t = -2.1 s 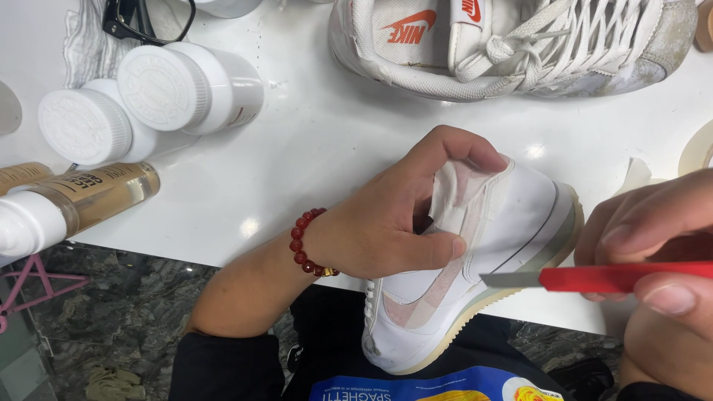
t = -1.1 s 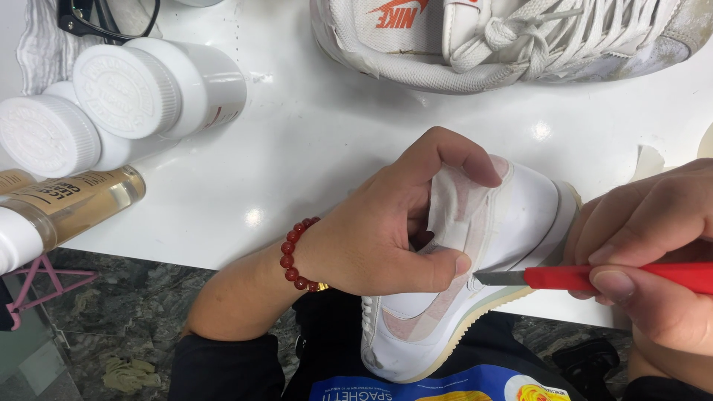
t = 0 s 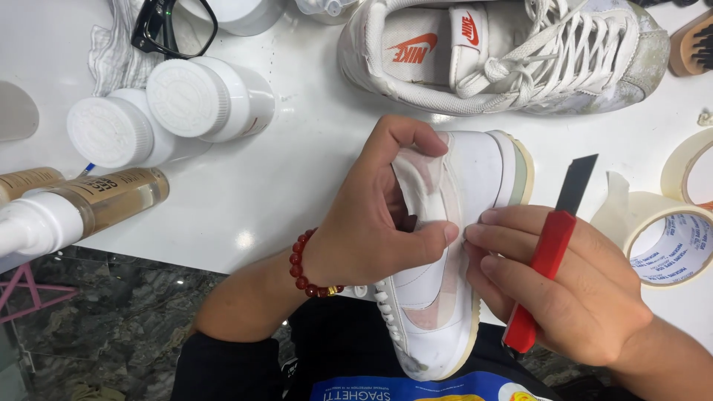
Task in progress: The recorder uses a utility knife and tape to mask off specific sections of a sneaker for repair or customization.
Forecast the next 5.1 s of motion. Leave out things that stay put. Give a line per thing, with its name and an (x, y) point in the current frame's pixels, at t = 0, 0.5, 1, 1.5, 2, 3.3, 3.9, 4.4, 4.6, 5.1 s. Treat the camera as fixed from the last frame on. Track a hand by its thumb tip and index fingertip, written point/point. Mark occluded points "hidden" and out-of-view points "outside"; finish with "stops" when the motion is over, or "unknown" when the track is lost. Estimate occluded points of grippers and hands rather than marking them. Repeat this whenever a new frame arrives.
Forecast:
white sneaker with masking tape: (459, 228) (464, 228) (458, 219) (461, 219) (460, 221) (453, 214) (457, 216) (460, 220) stops
red utility knife: (548, 254) (596, 252) (593, 271) (584, 267) (581, 266) (611, 285) (571, 310) (564, 322) (564, 323) (598, 306)
left hand: (448, 236)/(438, 149) (453, 264)/(436, 180) (431, 246)/(417, 159) (431, 249)/(423, 160) (427, 249)/(422, 161) (432, 247)/(410, 150) (439, 250)/(409, 165) (437, 252)/(409, 166) (438, 253)/(409, 168) (441, 253)/(416, 166)
right hand: (465, 252)/(493, 249) (487, 268)/(532, 251) (606, 287)/(604, 260) (594, 282)/(582, 257) (590, 278)/(582, 259) (595, 319)/(597, 270) (543, 298)/(561, 267) (531, 301)/(560, 280) (531, 304)/(568, 286) (499, 275)/(540, 271)

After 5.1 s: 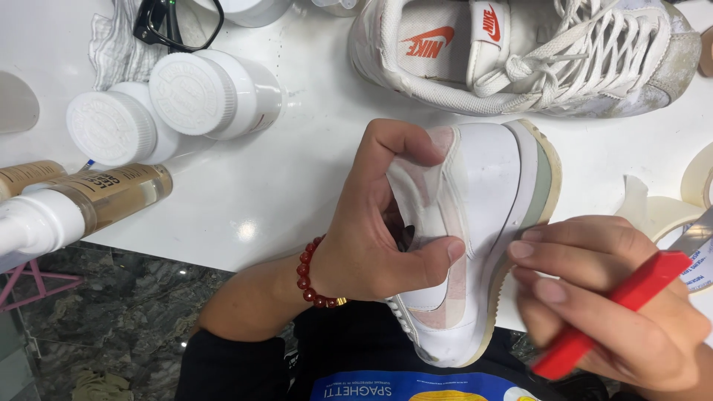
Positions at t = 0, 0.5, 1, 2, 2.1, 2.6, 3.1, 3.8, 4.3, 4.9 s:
white sneaker with masking tape: (474, 221) (478, 236) (486, 278) (501, 374) (495, 383) (447, 373) (452, 370) (452, 373) (461, 385) (461, 385)
red utility knife: (618, 306) (605, 323) (633, 397) outside outside outside outside outside stops
left hand: (452, 250)/(427, 159) (465, 300)/(428, 219) (464, 339)/(424, 261) outside outside (421, 394)/(396, 366) (417, 395)/(405, 329) outside/(408, 337) outside/(416, 365) outside/(418, 359)
right hand: (512, 273)/(556, 269) (482, 300)/(521, 299) (487, 348)/(543, 370) outside outside outside outside outside outside outside

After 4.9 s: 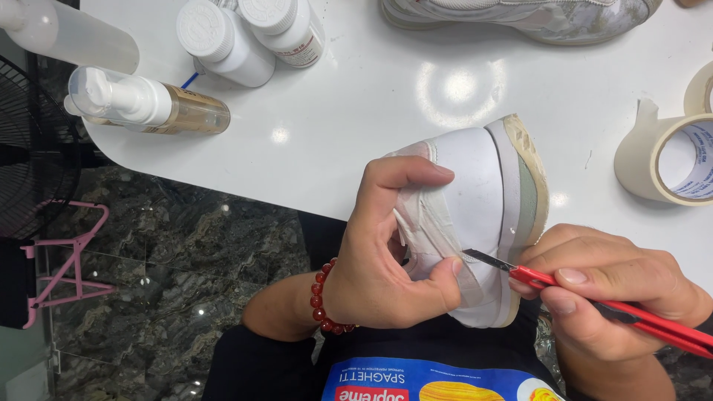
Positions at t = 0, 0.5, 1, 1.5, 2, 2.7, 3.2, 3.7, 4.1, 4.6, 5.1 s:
white sneaker with masking tape: (472, 216) (473, 214) (468, 202) (471, 195) (468, 207) (481, 204) (486, 206) (486, 202) (507, 210) (523, 218) (534, 229)
red utility knife: (594, 299) (598, 296) (565, 308) (583, 300) (577, 314) (600, 312) (577, 319) (597, 321) (574, 331) (638, 296) outside
thin strip of masking tape: hidden hidden hidden hidden hidden hidden hidden hidden (495, 259) (522, 241) (550, 238)
left hand: (448, 271)/(434, 184) (450, 271)/(437, 184) (452, 267)/(429, 182) (474, 275)/(440, 220) (476, 285)/(447, 249) (467, 279)/(436, 204) (482, 271)/(441, 204) (477, 271)/(441, 202) (485, 266)/(482, 166) (494, 272)/(519, 163) (518, 278)/(536, 185)
right hand: (548, 284)/(570, 264) (554, 274)/(577, 261) (504, 293)/(537, 270) (487, 274)/(557, 272) (492, 279)/(552, 286) (493, 281)/(580, 283) (485, 269)/(557, 288) (489, 277)/(573, 291) (491, 263)/(548, 293) (534, 240)/(609, 261) (578, 228)/(668, 255)

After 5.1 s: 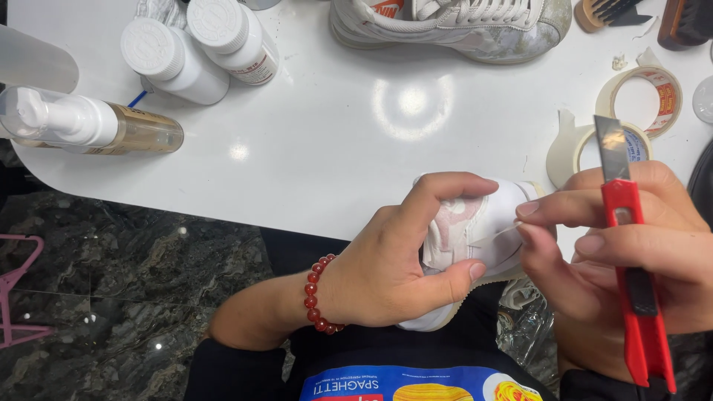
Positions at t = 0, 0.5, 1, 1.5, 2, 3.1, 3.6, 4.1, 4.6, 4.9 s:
white sneaker with masking tape: (485, 228) (490, 236) (495, 238) (480, 236) (478, 239) (479, 263) (483, 266) (478, 297) (483, 316) (483, 287)
red utility knife: (632, 251) (669, 247) (619, 292) (585, 285) (600, 272) (672, 281) (652, 188) (657, 207) (647, 198) (688, 150)
thin strip of masking tape: (498, 234) (513, 243) (495, 242) (494, 259) (499, 255) (531, 263) (526, 221) (523, 250) (521, 256) (533, 204)
left hand: (475, 275)/(483, 188) (477, 286)/(486, 218) (473, 286)/(489, 209) (466, 285)/(479, 210) (462, 293)/(467, 214) (452, 312)/(451, 241) (452, 325)/(439, 266) (440, 352)/(427, 299) (446, 372)/(434, 324) (450, 338)/(433, 286)
right hand: (521, 224)/(592, 239) (549, 228)/(628, 212) (495, 284)/(585, 260) (495, 253)/(549, 252) (507, 254)/(566, 248) (568, 279)/(639, 272) (575, 216)/(628, 196) (568, 241)/(622, 204) (568, 234)/(608, 197) (650, 212)/(654, 131)

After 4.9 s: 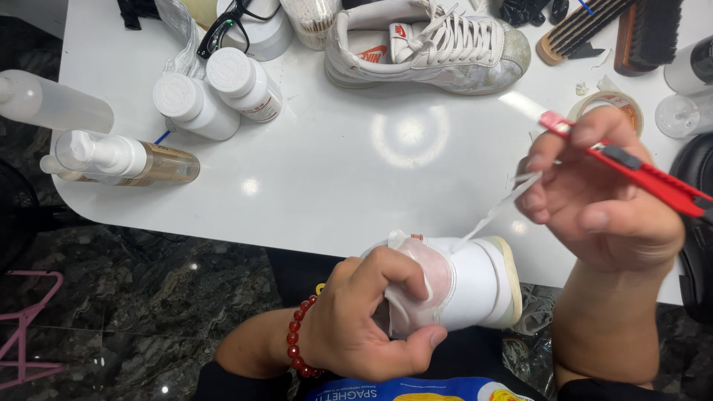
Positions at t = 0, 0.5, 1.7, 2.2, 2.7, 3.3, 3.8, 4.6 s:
white sneaker with masking tape: (457, 285) (444, 247) (423, 256) (422, 255) (437, 249) (432, 247) (435, 248) (440, 244)
red utility knife: (610, 156) (560, 303) (555, 300) (546, 306) (555, 297) (514, 300) (519, 293) (497, 337)
thin strip of masking tape: (496, 209) (420, 201) (421, 205) (424, 207) (432, 198) (441, 202) (448, 205) (435, 192)
left hand: (432, 334)/(412, 285) (443, 313)/(417, 281) (451, 342)/(441, 345) (458, 339)/(447, 337) (441, 311)/(400, 293) (437, 303)/(410, 276) (432, 299)/(405, 269) (415, 292)/(398, 248)
right hand: (588, 209)/(584, 142) (474, 314)/(536, 294) (467, 321)/(519, 285) (455, 329)/(510, 294) (467, 322)/(521, 284) (443, 309)/(482, 289) (454, 311)/(487, 282) (474, 327)/(519, 320)

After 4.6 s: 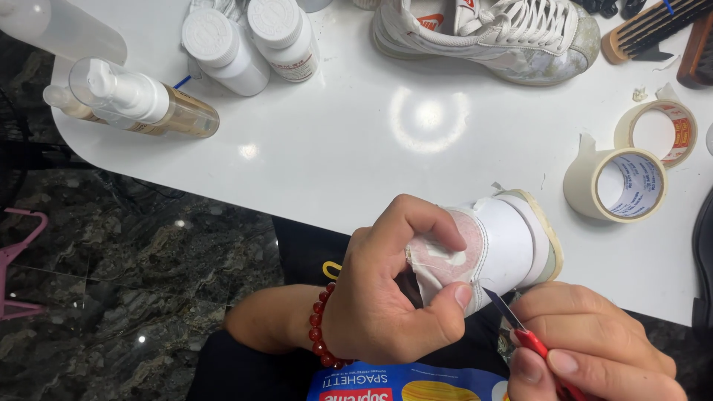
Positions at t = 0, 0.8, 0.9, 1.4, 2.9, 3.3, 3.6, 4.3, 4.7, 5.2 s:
red utility knife: (540, 354) (529, 354) (528, 353) (521, 358) (526, 362) (527, 362) (526, 360) (581, 318) (564, 314) (563, 304)
left hand: (454, 294)/(443, 245) (451, 300)/(434, 259) (451, 299)/(436, 255) (448, 302)/(433, 259) (453, 303)/(437, 261) (454, 300)/(436, 262) (454, 298)/(436, 257) (460, 292)/(439, 255) (464, 293)/(441, 263) (466, 292)/(443, 264)
right hand: (512, 340)/(570, 340) (502, 341)/(550, 340) (502, 340)/(546, 340) (497, 352)/(523, 347) (498, 352)/(532, 351) (497, 348)/(532, 349) (495, 350)/(530, 351) (475, 298)/(529, 280) (482, 280)/(522, 287) (488, 276)/(530, 287)

